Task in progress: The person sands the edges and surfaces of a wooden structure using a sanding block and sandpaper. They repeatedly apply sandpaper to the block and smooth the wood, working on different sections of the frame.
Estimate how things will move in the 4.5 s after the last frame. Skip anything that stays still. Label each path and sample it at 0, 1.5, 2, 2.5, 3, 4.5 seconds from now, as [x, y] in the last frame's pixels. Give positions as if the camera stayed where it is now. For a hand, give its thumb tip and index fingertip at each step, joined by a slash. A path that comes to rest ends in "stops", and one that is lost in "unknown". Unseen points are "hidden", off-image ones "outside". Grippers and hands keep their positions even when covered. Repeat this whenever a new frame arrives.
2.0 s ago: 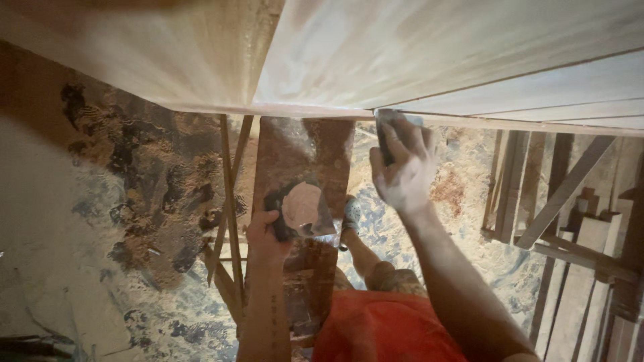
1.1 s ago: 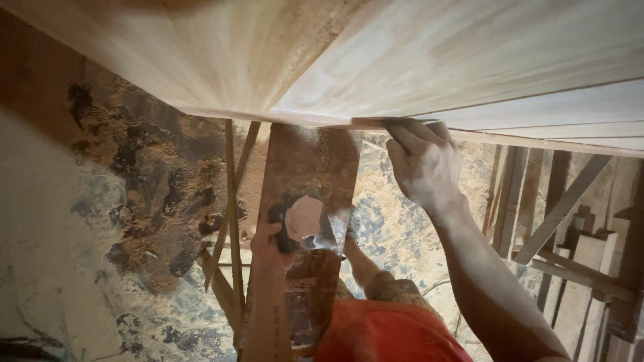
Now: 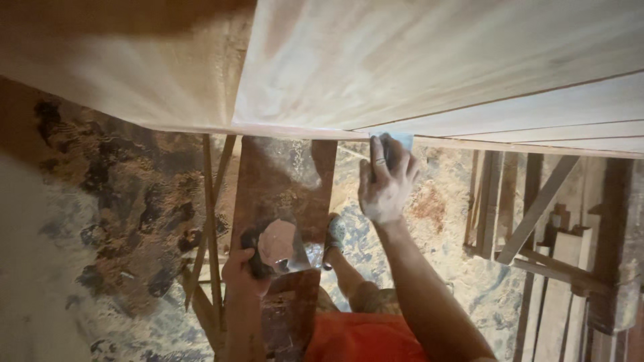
metal scraper plate loaded with pink putty: [279, 247] [293, 229] [300, 233] [304, 221] [324, 198] [285, 210]
metal putty scraper with dark grip: [389, 152] [398, 150] [390, 153] [400, 152] [365, 223] [386, 137]
left hand: [247, 249]/[253, 225] [264, 236]/[275, 208] [271, 241]/[289, 212] [275, 227]/[291, 205] [305, 205]/[317, 188] [258, 223]/[259, 214]
right hand: [366, 157]/[375, 135] [375, 158]/[384, 137] [368, 165]/[378, 140] [378, 164]/[385, 141] [359, 249]/[357, 240] [374, 155]/[373, 132]

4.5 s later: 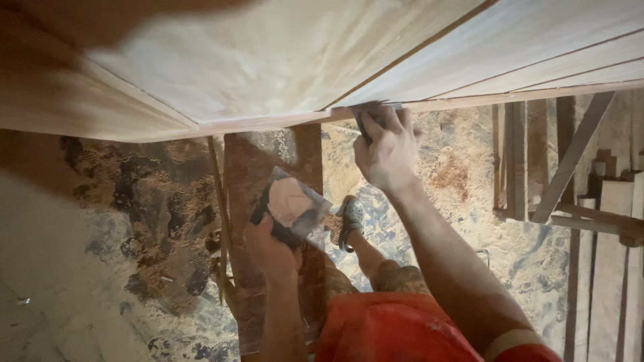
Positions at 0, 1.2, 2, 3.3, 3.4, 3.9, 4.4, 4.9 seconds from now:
metal scraper plate loaded with pink putty: [290, 206] [301, 219] [313, 201] [307, 204] [308, 204] [291, 212] [304, 207] [311, 194]
metal putty scraper with dark grip: [377, 119] [371, 146] [338, 225] [382, 123] [381, 125] [375, 137] [365, 133] [378, 206]
left hand: [264, 221]/[265, 212] [276, 230]/[278, 221] [298, 217]/[306, 186] [283, 218]/[277, 209] [285, 217]/[282, 207] [270, 223]/[265, 215] [277, 217]/[275, 205] [287, 205]/[286, 197]
right hand: [367, 139]/[364, 115] [366, 170]/[360, 149] [346, 251]/[332, 227] [374, 140]/[362, 118] [377, 146]/[363, 128] [346, 145]/[359, 122] [350, 146]/[347, 128] [395, 204]/[380, 208]

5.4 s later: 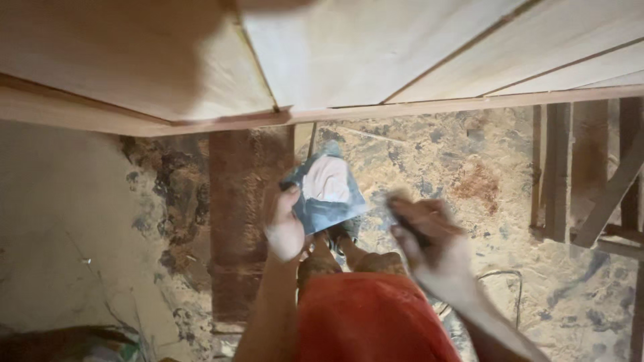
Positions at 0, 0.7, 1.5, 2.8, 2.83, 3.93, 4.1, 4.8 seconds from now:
metal scraper plate loaded with pink putty: [325, 191] [367, 200] [325, 148] [323, 154] [323, 154] [328, 158] stops
metal putty scraper with dark grip: [402, 218] [419, 232] [398, 112] [404, 112] [402, 116] [379, 113] [391, 121] [403, 110]
left hand: [301, 195]/[301, 188] [346, 190]/[355, 188] [312, 158]/[328, 141] [313, 161]/[323, 143] [314, 161]/[324, 146] [320, 166]/[324, 153] stops
right hand: [391, 231]/[388, 209] [411, 252]/[406, 241] [371, 128]/[388, 109] [393, 133]/[388, 115] [395, 134]/[386, 119] [358, 130]/[362, 117] [373, 125]/[372, 114] [400, 126]/[394, 121]

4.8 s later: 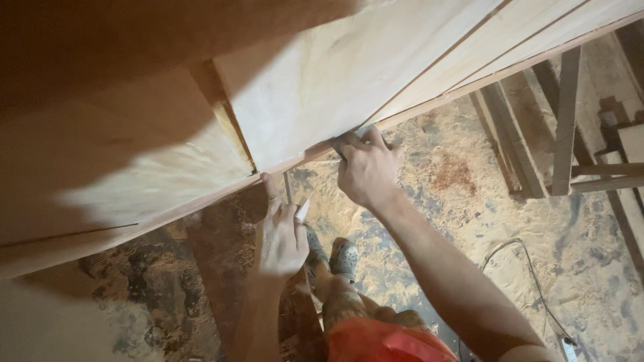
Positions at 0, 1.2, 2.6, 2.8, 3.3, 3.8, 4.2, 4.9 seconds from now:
metal scraper plate loaded with pink putty: [302, 212] [299, 214] [285, 223] [285, 221] [289, 224] [297, 228] [280, 209] [291, 211]
metal putty scraper with dark grip: [351, 144] [344, 190] [364, 141] [365, 140] [356, 146] [354, 149] [368, 148] [360, 159]
left hand: [296, 221]/[293, 209] [275, 221]/[279, 205] [264, 236]/[265, 216] [265, 234]/[263, 220] [267, 235]/[270, 217] [279, 236]/[279, 228] [258, 215]/[270, 203] [272, 217]/[282, 207]
right hand: [355, 159]/[348, 155] [337, 205]/[329, 186] [344, 155]/[348, 139] [350, 155]/[347, 143] [339, 162]/[342, 146] [345, 168]/[332, 150] [352, 164]/[352, 148] [352, 168]/[346, 154]

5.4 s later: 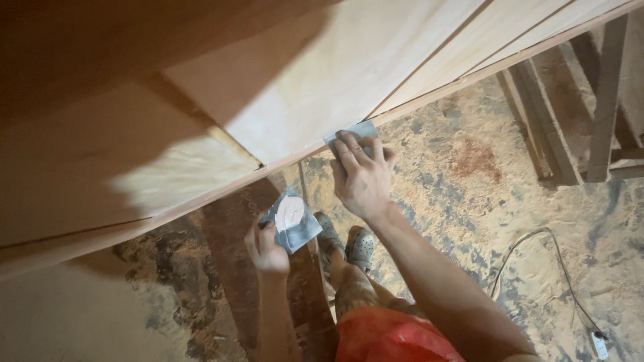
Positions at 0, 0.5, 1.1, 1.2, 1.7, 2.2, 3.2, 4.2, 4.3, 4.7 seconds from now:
metal scraper plate loaded with pink putty: [291, 219] [290, 225] [315, 218] [329, 220] [407, 226] [407, 226] [315, 215] [312, 213] [313, 215] [309, 219]
metal putty scraper with dark grip: [353, 142] [322, 159] [394, 242] [421, 253] [446, 253] [424, 273] [357, 172] stops
left hand: [270, 229]/[271, 222] [270, 233]/[271, 223] [285, 222]/[295, 206] [298, 218]/[309, 200] [380, 231]/[400, 211] [388, 225]/[401, 214] [307, 219]/[313, 212] [303, 215]/[308, 209] [303, 216]/[308, 205] [300, 219]/[300, 197]
right hand: [335, 160]/[335, 141] [305, 171]/[305, 155] [413, 235]/[384, 222] [444, 251]/[411, 231] [442, 281]/[445, 251] [416, 286]/[407, 272] [341, 193]/[348, 171] [353, 186]/[353, 166] stops

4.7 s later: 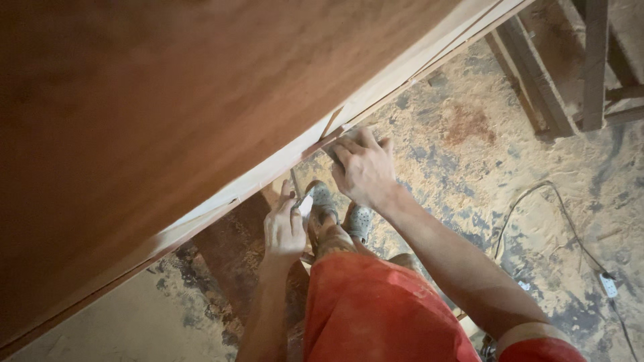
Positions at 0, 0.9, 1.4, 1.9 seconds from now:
metal putty scraper with dark grip: [343, 147] [342, 144] [363, 129] [361, 133]
left hand: [294, 208]/[292, 186] [293, 212]/[294, 202] [285, 214]/[290, 207] [284, 209]/[284, 208]
right hand: [337, 166]/[338, 148] [335, 163]/[335, 149] [348, 151]/[348, 131] [352, 149]/[350, 136]

